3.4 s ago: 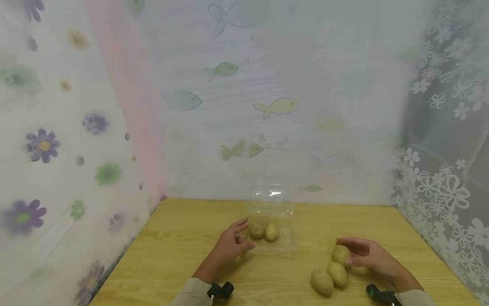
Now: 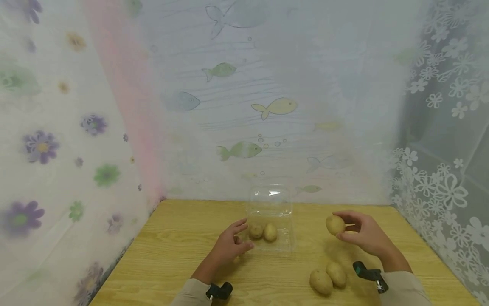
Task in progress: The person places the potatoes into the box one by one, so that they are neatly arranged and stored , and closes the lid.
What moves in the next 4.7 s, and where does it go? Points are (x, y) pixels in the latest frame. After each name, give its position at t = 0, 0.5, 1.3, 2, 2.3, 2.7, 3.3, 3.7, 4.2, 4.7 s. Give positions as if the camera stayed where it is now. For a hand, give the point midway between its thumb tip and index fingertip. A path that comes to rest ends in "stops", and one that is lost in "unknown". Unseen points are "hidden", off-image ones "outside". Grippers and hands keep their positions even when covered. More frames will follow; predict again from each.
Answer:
yellow potato: (335, 225) (329, 215) (314, 206) (290, 220) (286, 222) (285, 226) (283, 232) stops
right hand: (331, 222) (325, 214) (311, 207) (285, 220) (284, 222) (281, 227) (280, 230) stops

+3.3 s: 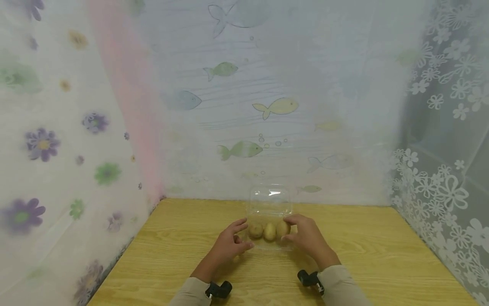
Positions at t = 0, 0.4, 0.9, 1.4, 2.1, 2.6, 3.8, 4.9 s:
right hand: (280, 229) (280, 230) (280, 231) (280, 231) (283, 231) (283, 230) (282, 230) (305, 247)

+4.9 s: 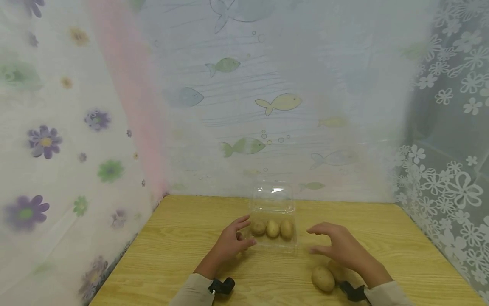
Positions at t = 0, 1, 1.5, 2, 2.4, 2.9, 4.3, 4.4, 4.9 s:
yellow potato: (322, 279) (322, 279) (322, 279) (321, 277) (321, 273) (318, 263) (293, 231) (290, 231) (281, 225)
right hand: (305, 241) (319, 270) (321, 277) (318, 276) (317, 271) (313, 260) (289, 233) (288, 232) (278, 228)

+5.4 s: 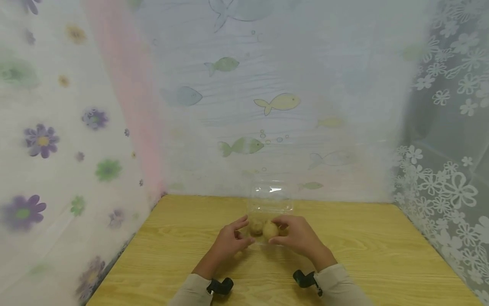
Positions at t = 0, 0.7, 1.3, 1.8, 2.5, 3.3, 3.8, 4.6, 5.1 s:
yellow potato: (270, 230) (266, 232) (264, 234) (263, 235) stops
right hand: (267, 232) (262, 232) (260, 233) (259, 233) (260, 233) (261, 233) (262, 235) (260, 237) (258, 238)

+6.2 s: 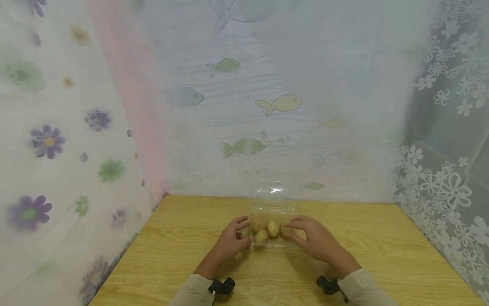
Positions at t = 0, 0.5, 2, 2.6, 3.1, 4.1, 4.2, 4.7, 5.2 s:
yellow potato: (337, 270) (337, 270) (337, 270) (337, 270) (336, 270) (335, 269) (335, 269) (329, 259) (320, 245)
right hand: (283, 230) (298, 234) (336, 247) (336, 261) (334, 264) (332, 263) (332, 263) (325, 252) (315, 240)

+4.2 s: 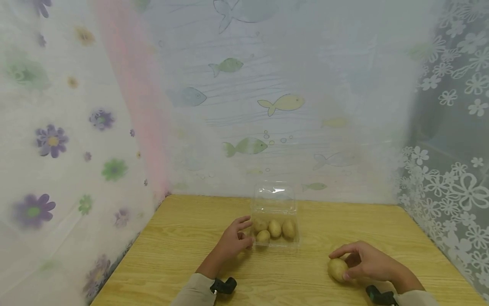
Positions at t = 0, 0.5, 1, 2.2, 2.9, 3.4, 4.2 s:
yellow potato: (338, 270) (332, 260) (322, 247) (295, 225) (285, 232) (282, 235) (282, 237)
right hand: (334, 264) (327, 254) (317, 241) (292, 224) (280, 231) (278, 234) (278, 235)

